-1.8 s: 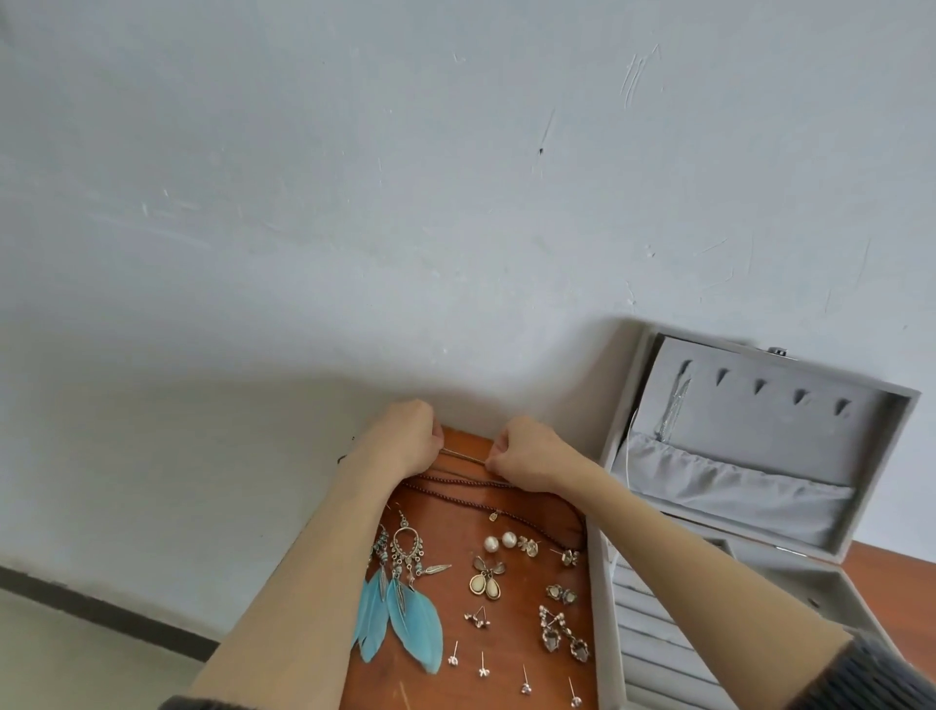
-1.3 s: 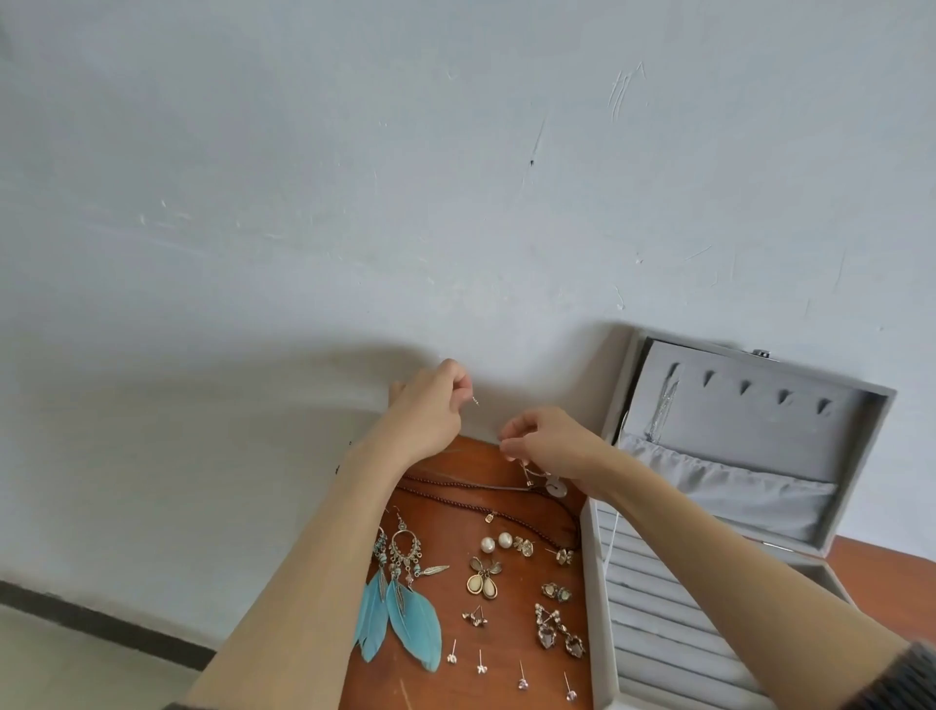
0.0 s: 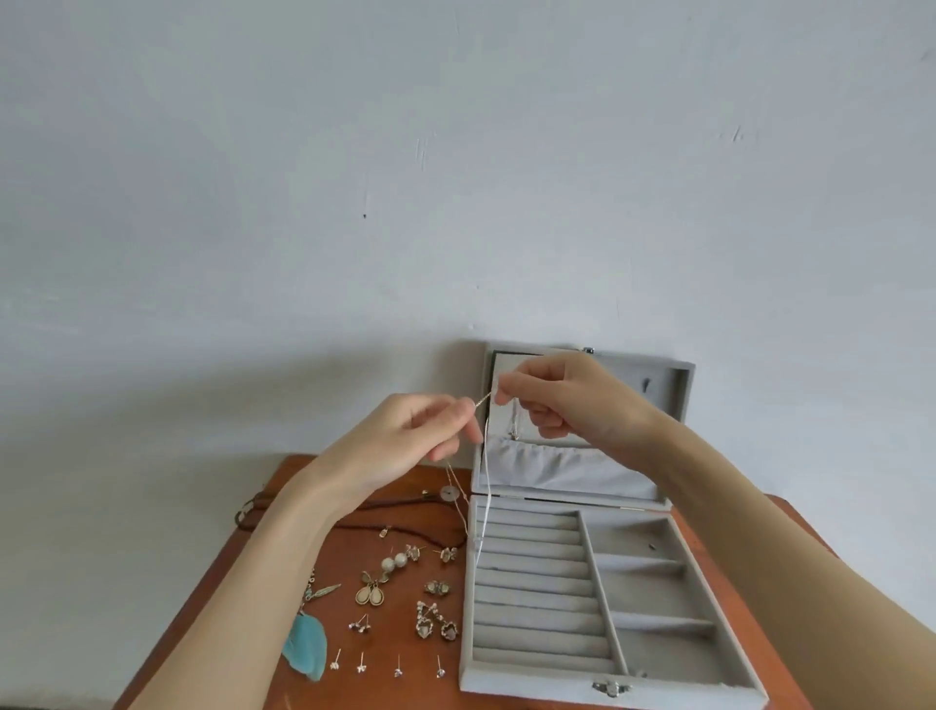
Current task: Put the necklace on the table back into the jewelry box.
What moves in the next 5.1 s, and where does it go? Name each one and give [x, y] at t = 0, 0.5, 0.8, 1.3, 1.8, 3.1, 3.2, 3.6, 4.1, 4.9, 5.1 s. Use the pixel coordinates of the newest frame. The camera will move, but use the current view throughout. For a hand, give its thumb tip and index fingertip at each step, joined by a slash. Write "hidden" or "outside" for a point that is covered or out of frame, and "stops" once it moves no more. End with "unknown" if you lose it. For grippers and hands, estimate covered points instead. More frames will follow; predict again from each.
thin silver chain necklace: [481, 425] [569, 377] [568, 372] [563, 401] [561, 401] [550, 415] [550, 413] [548, 404] stops
brown cord necklace with round pendant: [373, 501] [373, 501] [373, 501] [373, 501] [373, 501] [373, 501] [373, 501] [373, 501] [373, 501] [374, 455] [369, 424]
left hand: [476, 397]/[485, 444] [543, 366]/[534, 384] [539, 352]/[525, 379] [560, 432]/[552, 453] [556, 419]/[560, 433] [539, 430]/[534, 423] [542, 435]/[534, 415] [523, 423]/[524, 420] [409, 454]/[404, 434] [361, 479]/[365, 427] [365, 467]/[355, 386]
right hand: [496, 380]/[497, 407] [589, 373]/[597, 399] [587, 371]/[586, 399] [594, 427]/[589, 437] [589, 424]/[583, 438] [567, 446]/[556, 448] [569, 444]/[558, 446] [576, 431]/[565, 436] [456, 443]/[452, 417] [398, 453]/[398, 457] [395, 409]/[387, 416]

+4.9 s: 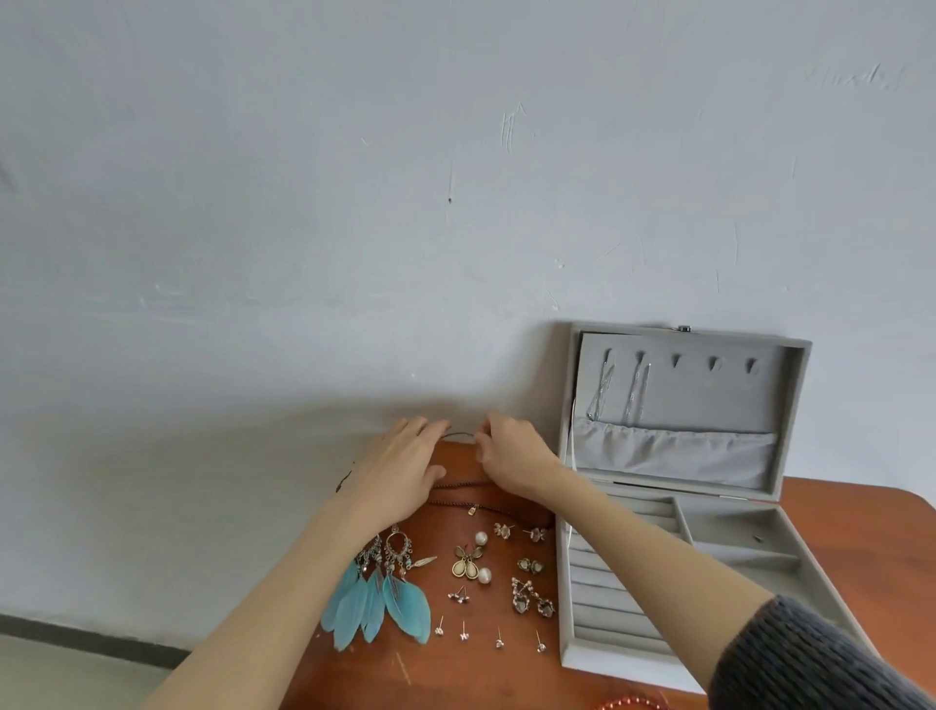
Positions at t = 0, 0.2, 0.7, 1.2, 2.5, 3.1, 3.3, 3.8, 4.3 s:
brown cord necklace with round pendant: [458, 436] [459, 405] [580, 302] outside [743, 362] [730, 387] [741, 385] [711, 384] [688, 389]
left hand: [446, 459]/[448, 409] [452, 448]/[440, 369] [477, 299]/[492, 323] [755, 363]/[733, 363] [667, 344]/[650, 378] [685, 452]/[693, 487] [723, 398]/[740, 430] [674, 399]/[678, 418] [667, 429]/[650, 458]
right hand: [481, 435]/[480, 438] [480, 391]/[473, 398] [571, 323]/[577, 348] [784, 275]/[796, 316] [709, 370]/[741, 410] [705, 405]/[707, 434] [705, 412]/[706, 435] [716, 413]/[735, 452] [688, 428]/[688, 434]

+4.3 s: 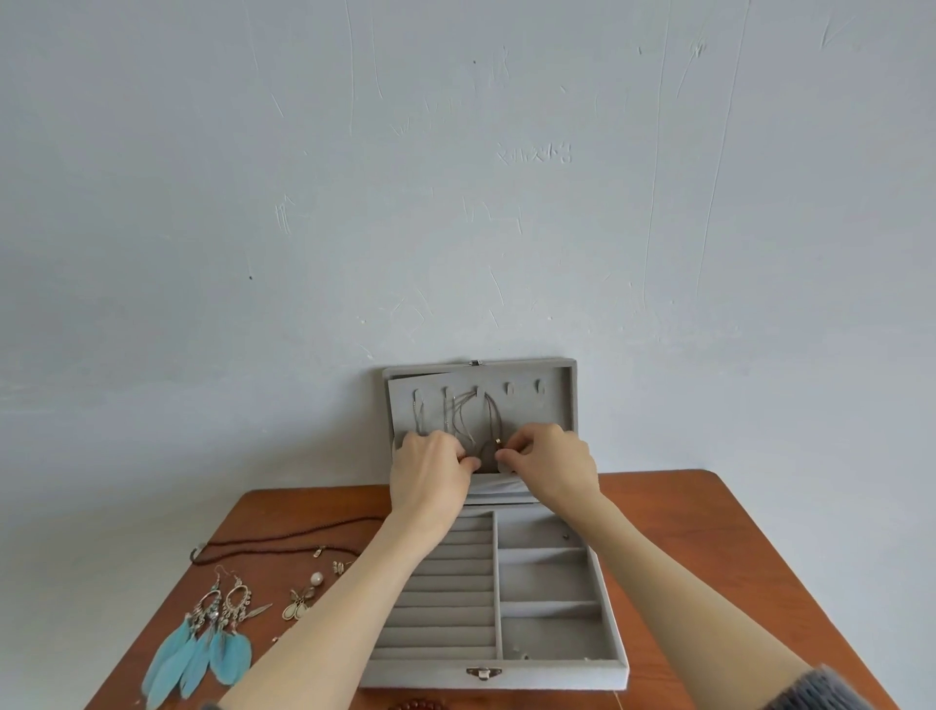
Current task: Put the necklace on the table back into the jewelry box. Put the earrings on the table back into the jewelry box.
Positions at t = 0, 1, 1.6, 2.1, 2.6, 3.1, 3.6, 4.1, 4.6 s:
pearl stud earring: [316, 578] [316, 578] [316, 578] [316, 578] [316, 578] [316, 578] [316, 578] [324, 548] [432, 498]
pearl stud earring: [311, 614] [311, 614] [311, 614] [311, 614] [311, 614] [311, 614] [311, 614] [312, 612] [344, 539]
left hand: [477, 451]/[458, 481] [457, 440]/[459, 441] [374, 540]/[377, 517] [291, 546]/[302, 527] [323, 547]/[333, 539] [286, 542]/[310, 540] [270, 559]/[289, 552] [325, 618]/[323, 599] [345, 542]/[357, 535]
right hand: [500, 447]/[504, 452] [517, 442]/[516, 440] [438, 543]/[440, 511] [362, 547]/[361, 526] [329, 555]/[329, 545] [338, 556]/[336, 552] [311, 566]/[304, 554] [317, 541]/[326, 535] [425, 500]/[429, 503]

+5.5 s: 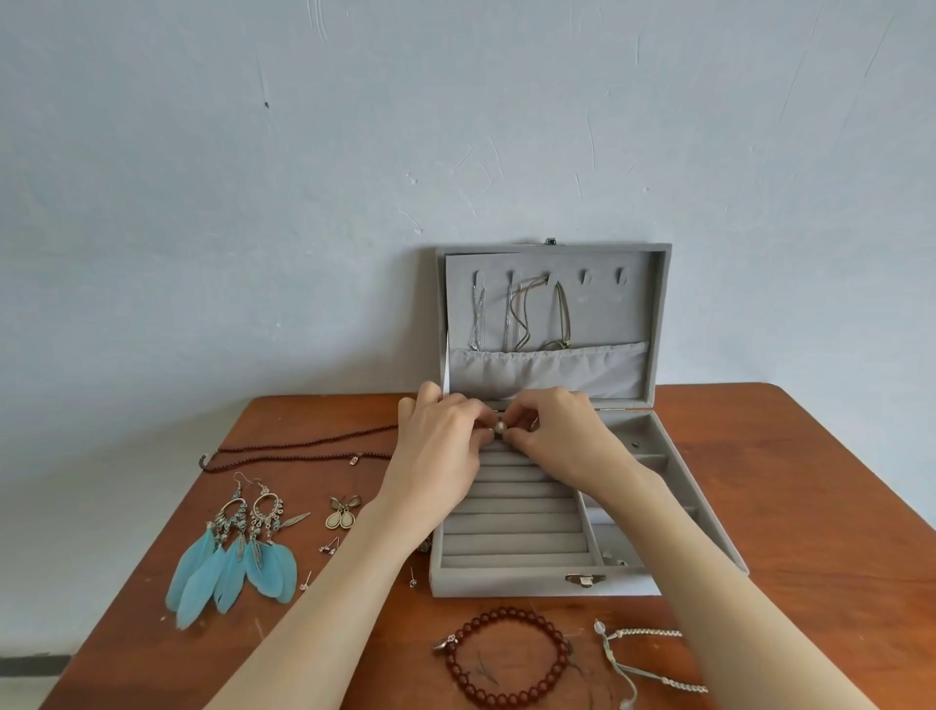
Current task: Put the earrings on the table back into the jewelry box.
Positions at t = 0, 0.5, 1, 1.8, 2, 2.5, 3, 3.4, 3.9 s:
gold crystal flower earring: [385, 480] [385, 480] [385, 480] [385, 480] [385, 480] [390, 463] [497, 414] [533, 420] [535, 420]
gold crystal flower earring: [417, 474] [417, 474] [417, 474] [417, 474] [415, 470] [411, 459] [546, 411] [553, 424] [547, 429]
left hand: [491, 416]/[498, 406] [497, 419]/[498, 412] [495, 416]/[503, 413] [386, 429]/[384, 430] [386, 452]/[390, 443] [396, 448]/[403, 441] [489, 418]/[503, 409] [517, 406]/[534, 408] [530, 418]/[539, 403]
right hand: [505, 423]/[500, 423] [507, 421]/[503, 420] [514, 421]/[508, 423] [431, 426]/[422, 436] [407, 457]/[401, 443] [412, 448]/[410, 444] [550, 405]/[535, 399] [554, 409]/[547, 406] [553, 417]/[541, 411]

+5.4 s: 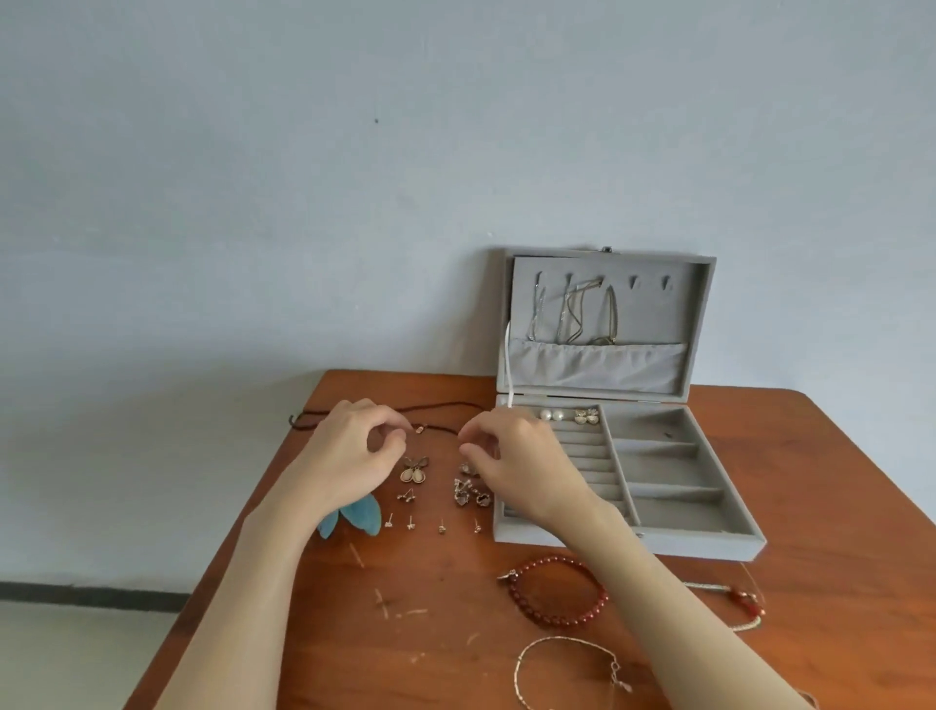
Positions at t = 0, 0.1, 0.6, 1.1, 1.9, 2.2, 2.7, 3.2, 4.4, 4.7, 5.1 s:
cream teardrop bow earring: [407, 473] [407, 473] [409, 472] [471, 437] [543, 441] [548, 436] [550, 432] [551, 433] [540, 433] [545, 430] [547, 432]
cream teardrop bow earring: [418, 473] [418, 473] [421, 473] [506, 437] [570, 448] [567, 442] [566, 440] [564, 438] [556, 434] stops
left hand: [403, 425]/[419, 426] [395, 430]/[411, 428] [416, 458]/[417, 459] [471, 424]/[483, 421] [541, 414]/[551, 415] [537, 410]/[550, 415] [534, 406]/[545, 408] [533, 409]/[548, 423] [536, 423]/[550, 413] [548, 429]/[556, 414] [553, 432]/[556, 413]
right hand: [462, 437]/[454, 435] [448, 438]/[439, 435] [418, 445]/[415, 444] [505, 426]/[501, 428] [568, 431]/[558, 431] [565, 425]/[548, 422] [563, 417]/[551, 417] [565, 412]/[553, 412] [563, 414]/[550, 400] [557, 416]/[550, 410] [555, 421]/[549, 408]

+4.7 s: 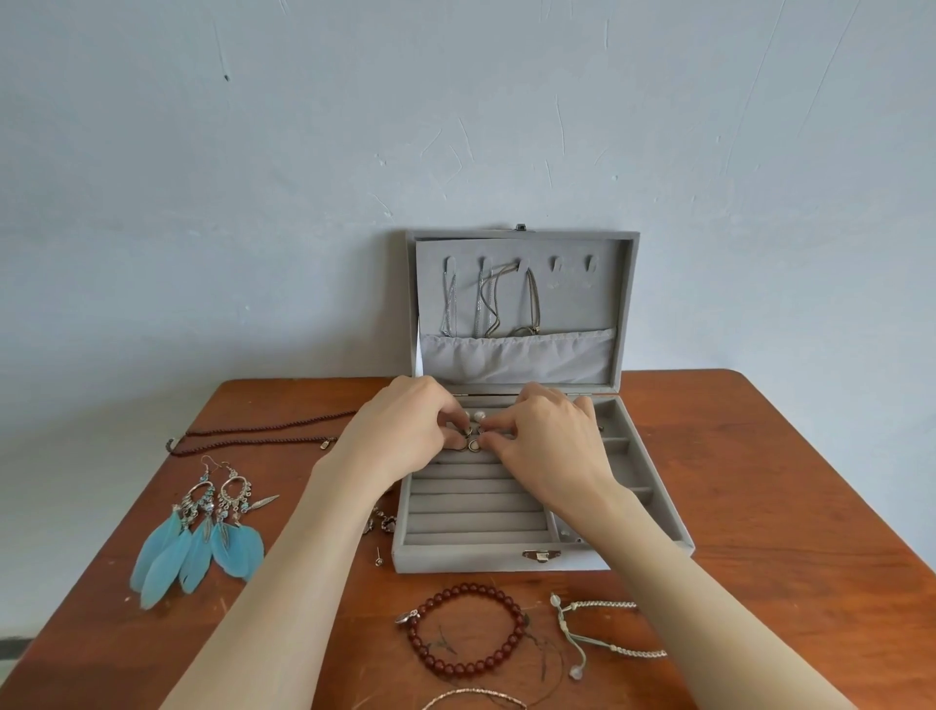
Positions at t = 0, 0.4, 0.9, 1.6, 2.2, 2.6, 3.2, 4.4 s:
small gray crystal stud earring: [372, 488] [372, 488] [372, 488] [372, 488] [381, 488] [444, 438] [510, 420] [508, 423]
small gray crystal stud earring: [383, 490] [383, 490] [383, 490] [383, 489] [462, 435] [518, 418] stops
left hand: [468, 434]/[477, 415] [473, 436]/[478, 414] [379, 442]/[385, 436] [345, 465]/[357, 452] [378, 478]/[389, 476] [434, 430]/[452, 428] [508, 421]/[512, 416] [507, 413]/[503, 408]
right hand: [476, 419]/[470, 411] [474, 424]/[470, 410] [440, 435]/[438, 423] [377, 468]/[377, 456] [465, 428]/[462, 432] [520, 415]/[515, 411] [528, 421]/[520, 415] [514, 421]/[510, 427]

